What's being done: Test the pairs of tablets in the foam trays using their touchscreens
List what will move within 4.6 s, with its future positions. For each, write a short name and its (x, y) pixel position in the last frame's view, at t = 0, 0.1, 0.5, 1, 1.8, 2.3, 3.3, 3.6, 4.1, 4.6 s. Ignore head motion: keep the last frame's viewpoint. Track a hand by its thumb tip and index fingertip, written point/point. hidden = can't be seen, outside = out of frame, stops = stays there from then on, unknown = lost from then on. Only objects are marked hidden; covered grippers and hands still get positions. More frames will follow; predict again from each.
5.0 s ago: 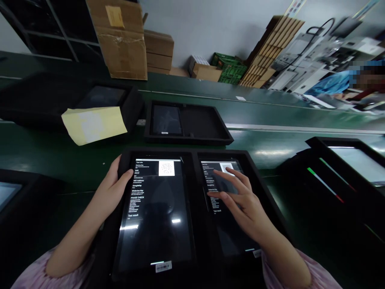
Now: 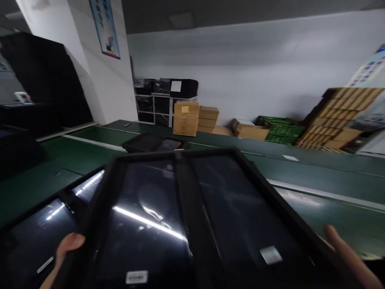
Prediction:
black foam tray with tablets: (192, 221) (220, 229) (233, 236) (231, 238) (228, 237) (230, 237) (234, 236) stops
black tablet: (244, 213) (274, 233) (280, 247) (273, 248) (274, 249) (280, 246) (276, 244) stops
left hand: (93, 240)/(79, 248) (131, 217)/(131, 217) (185, 195)/(187, 178) (228, 206)/(224, 178) (223, 188)/(218, 172) (216, 181)/(208, 165) (191, 187)/(180, 168) (186, 174)/(174, 164) (196, 193)/(182, 167) (191, 183)/(178, 167)

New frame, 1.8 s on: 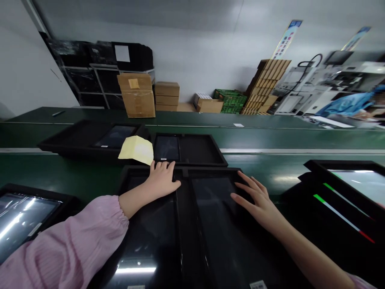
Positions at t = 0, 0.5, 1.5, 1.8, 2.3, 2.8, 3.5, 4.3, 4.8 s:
left hand: (178, 180)/(172, 162) (164, 180)/(157, 159) (138, 194)/(124, 170) (127, 179)/(115, 167) (143, 202)/(124, 169) (133, 191)/(120, 170) (136, 203)/(121, 174) (127, 218)/(116, 182) (131, 262)/(134, 201)
right hand: (230, 192)/(232, 186) (243, 193)/(239, 187) (234, 208)/(223, 209) (233, 211)/(222, 214) (233, 221)/(220, 225) (239, 208)/(226, 198) (240, 222)/(226, 227) (245, 239)/(229, 245) (265, 270)/(241, 257)

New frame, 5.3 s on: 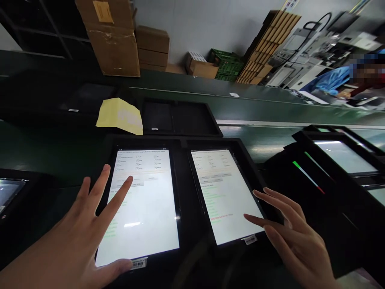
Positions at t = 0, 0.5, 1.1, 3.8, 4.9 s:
black tablet: (224, 195) (224, 195) (224, 195) (181, 118) (156, 135)
left hand: (127, 242)/(125, 181) (126, 242)/(122, 181) (120, 229)/(120, 179) unknown
right hand: (263, 224)/(245, 216) (230, 172)/(232, 163) (236, 185)/(236, 176) (180, 136)/(184, 138) (157, 234)/(140, 238)

